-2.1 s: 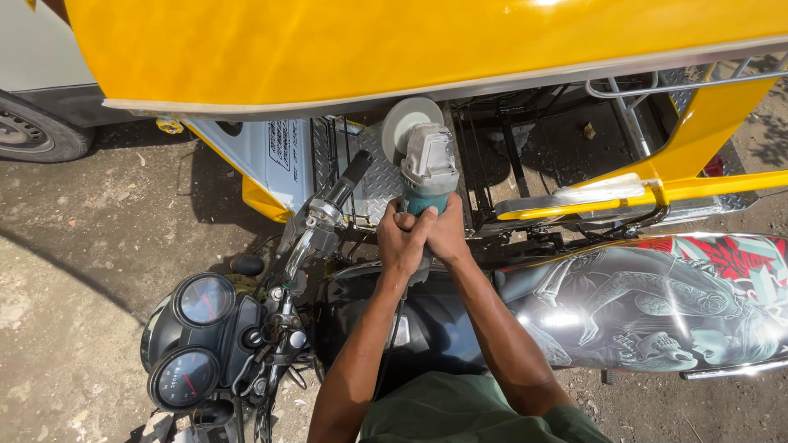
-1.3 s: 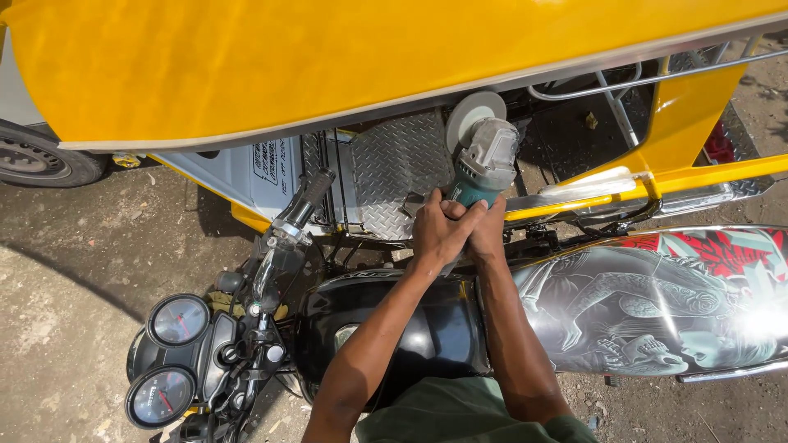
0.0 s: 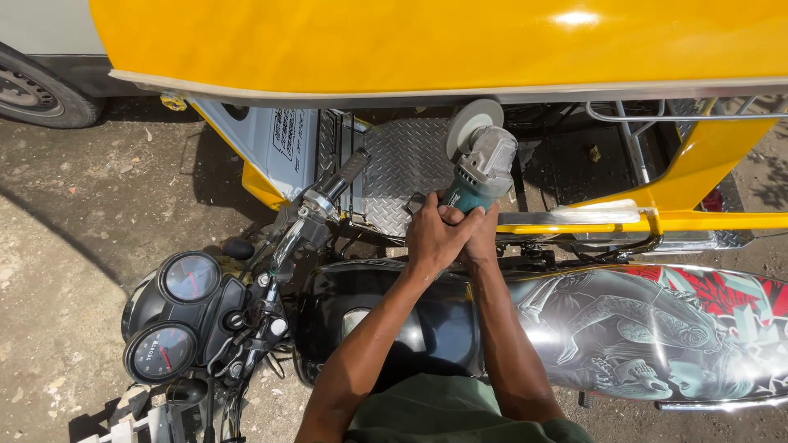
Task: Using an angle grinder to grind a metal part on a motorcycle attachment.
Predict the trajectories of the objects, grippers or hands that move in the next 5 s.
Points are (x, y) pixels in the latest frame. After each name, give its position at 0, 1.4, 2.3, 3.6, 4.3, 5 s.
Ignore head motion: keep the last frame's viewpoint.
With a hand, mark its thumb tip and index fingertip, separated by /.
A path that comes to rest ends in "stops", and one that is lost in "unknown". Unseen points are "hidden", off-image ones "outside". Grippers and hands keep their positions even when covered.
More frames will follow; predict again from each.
teal angle grinder: (475, 185) (344, 183) (407, 183) (331, 178) (309, 176) (289, 175)
left hand: (482, 216)/(446, 200) (342, 207)/(330, 199) (400, 207)/(399, 205) (329, 199)/(341, 188) (307, 199)/(323, 188) (295, 195)/(313, 200)
right hand: (460, 199)/(452, 194) (336, 207)/(349, 191) (379, 207)/(406, 189) (305, 210)/(330, 178) (284, 211)/(311, 176) (264, 212)/(287, 175)

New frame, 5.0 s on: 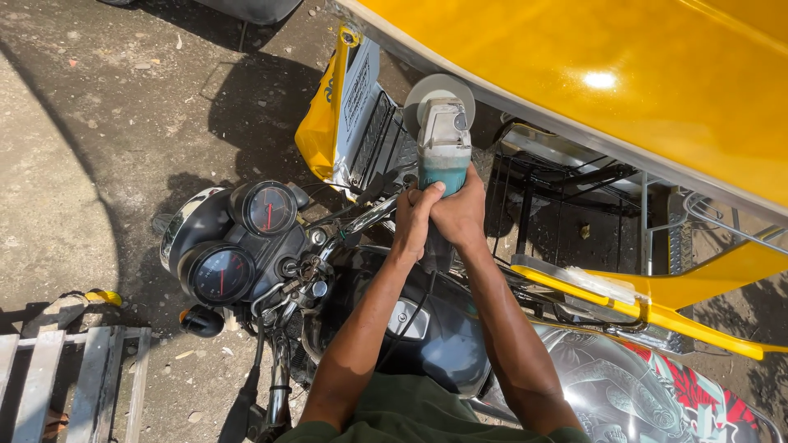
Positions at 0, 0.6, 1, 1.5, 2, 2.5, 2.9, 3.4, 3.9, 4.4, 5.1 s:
teal angle grinder: (443, 166) (417, 158) (442, 168) (497, 197) (505, 211) (472, 199) (437, 180) (398, 154) (379, 141) (404, 161) (474, 204)
left hand: (438, 186)/(442, 195) (417, 174)/(423, 178) (440, 187)/(442, 189) (497, 214)/(479, 219) (508, 231)/(476, 236) (475, 220)/(444, 223) (442, 202)/(409, 207) (401, 170)/(387, 179) (374, 158)/(382, 169) (398, 178)/(405, 186) (462, 219)/(449, 232)
right hand: (414, 192)/(442, 165) (393, 185)/(419, 156) (415, 196)/(438, 172) (467, 214)/(482, 202) (483, 219)/(483, 216) (449, 209)/(447, 208) (415, 193)/(416, 190) (374, 168)/(377, 166) (352, 162)/(370, 147) (381, 180)/(404, 160) (447, 216)/(469, 205)

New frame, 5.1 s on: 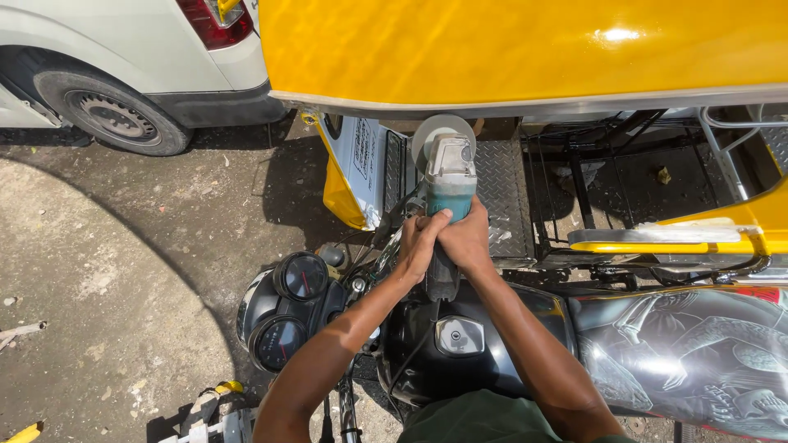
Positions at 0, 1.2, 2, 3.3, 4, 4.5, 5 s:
teal angle grinder: (449, 197) (427, 193) (468, 193) (463, 193) (425, 193) (485, 190) (524, 189)
left hand: (444, 215)/(442, 230) (426, 212)/(436, 209) (463, 211)/(463, 208) (463, 213)/(448, 220) (431, 211)/(413, 225) (492, 209)/(462, 217) (526, 208)/(496, 219)
right hand: (424, 218)/(445, 200) (406, 220)/(429, 191) (440, 213)/(463, 195) (437, 214)/(450, 204) (406, 217)/(416, 205) (464, 207)/(470, 201) (496, 205)/(504, 199)

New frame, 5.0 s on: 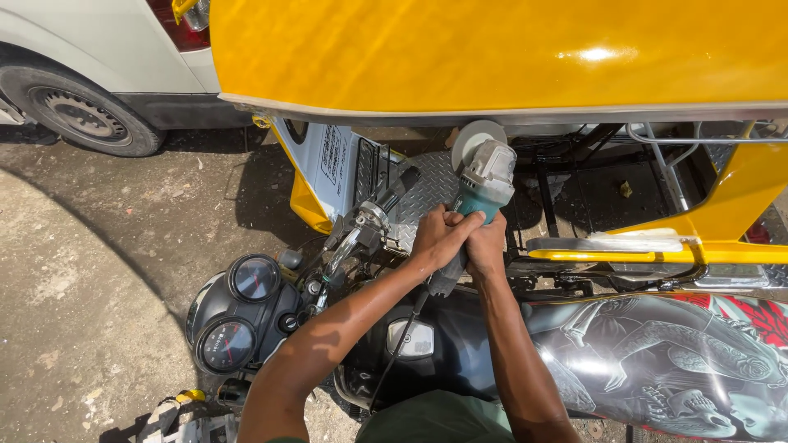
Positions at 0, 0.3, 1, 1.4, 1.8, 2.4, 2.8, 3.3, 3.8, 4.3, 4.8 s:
teal angle grinder: (480, 198) (449, 197) (421, 203) (482, 201) (497, 201) (443, 204) (454, 210) (526, 222) (554, 213) (507, 204) (463, 196)
left hand: (480, 217)/(455, 227) (450, 217)/(428, 226) (421, 221)/(407, 234) (482, 220)/(458, 235) (496, 232)/(470, 222) (441, 289)/(425, 233) (450, 295)/(440, 262) (511, 305)/(483, 237) (535, 291)/(510, 228) (498, 282)/(465, 220) (467, 276)/(430, 218)
right hand: (454, 214)/(462, 207) (425, 215)/(433, 208) (397, 225)/(413, 213) (459, 217)/(465, 213) (471, 216)/(475, 210) (415, 225)/(426, 214) (425, 231)/(435, 219) (498, 236)/(507, 228) (523, 227)/(533, 218) (479, 223)/(485, 214) (436, 220)/(445, 207)

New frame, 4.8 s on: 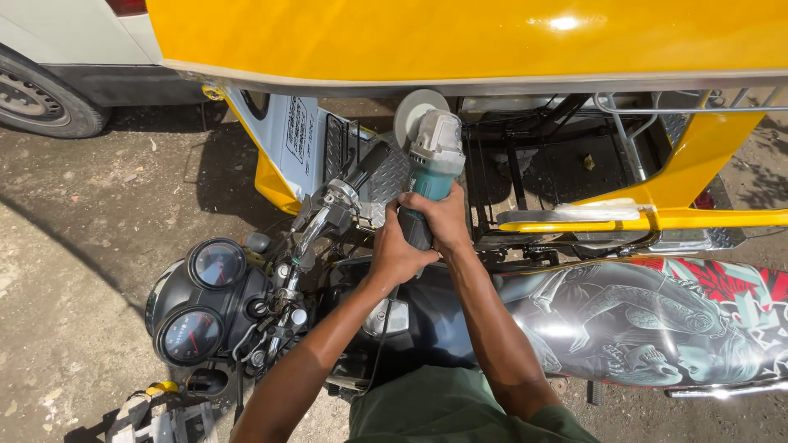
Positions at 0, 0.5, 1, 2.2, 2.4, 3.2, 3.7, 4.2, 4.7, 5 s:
teal angle grinder: (432, 174) (517, 165) (571, 168) (409, 184) (389, 184) (538, 168) (572, 172) (478, 177) (400, 181) (359, 182)
left hand: (438, 254)/(400, 197) (505, 245)/(475, 186) (549, 248)/(521, 189) (411, 267)/(375, 215) (398, 268)/(360, 215) (520, 249)/(487, 190) (544, 253)/(518, 191) (470, 265)/(440, 205) (405, 269)/(372, 210) (375, 268)/(340, 211)
right hand: (406, 198)/(414, 185) (491, 185)/(494, 177) (543, 184)/(546, 176) (384, 207)/(387, 197) (366, 209)/(368, 199) (514, 185)/(517, 174) (548, 185)/(545, 177) (455, 199)/(455, 191) (376, 208)/(377, 197) (335, 211)/(337, 199)

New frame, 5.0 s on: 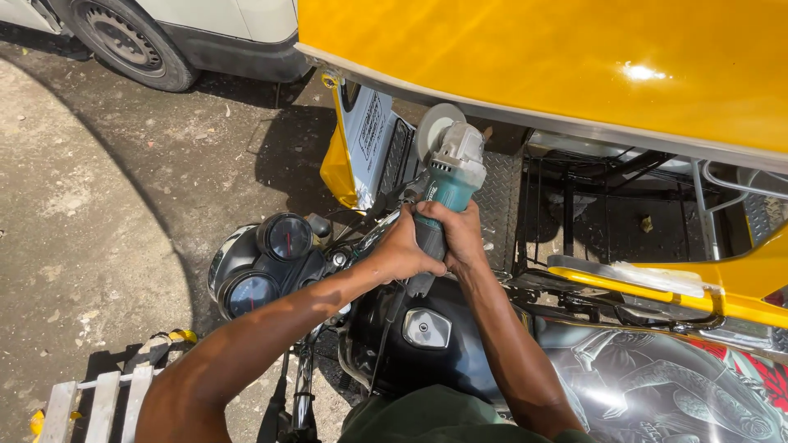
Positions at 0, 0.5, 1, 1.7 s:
teal angle grinder: (449, 185) (402, 162) (376, 152) (526, 232)
left hand: (443, 270)/(417, 209) (407, 245)/(380, 189) (390, 232)/(367, 187) (504, 315)/(476, 261)
right hand: (423, 207)/(426, 196) (379, 186)/(381, 177) (355, 175)/(357, 167) (501, 249)/(503, 238)

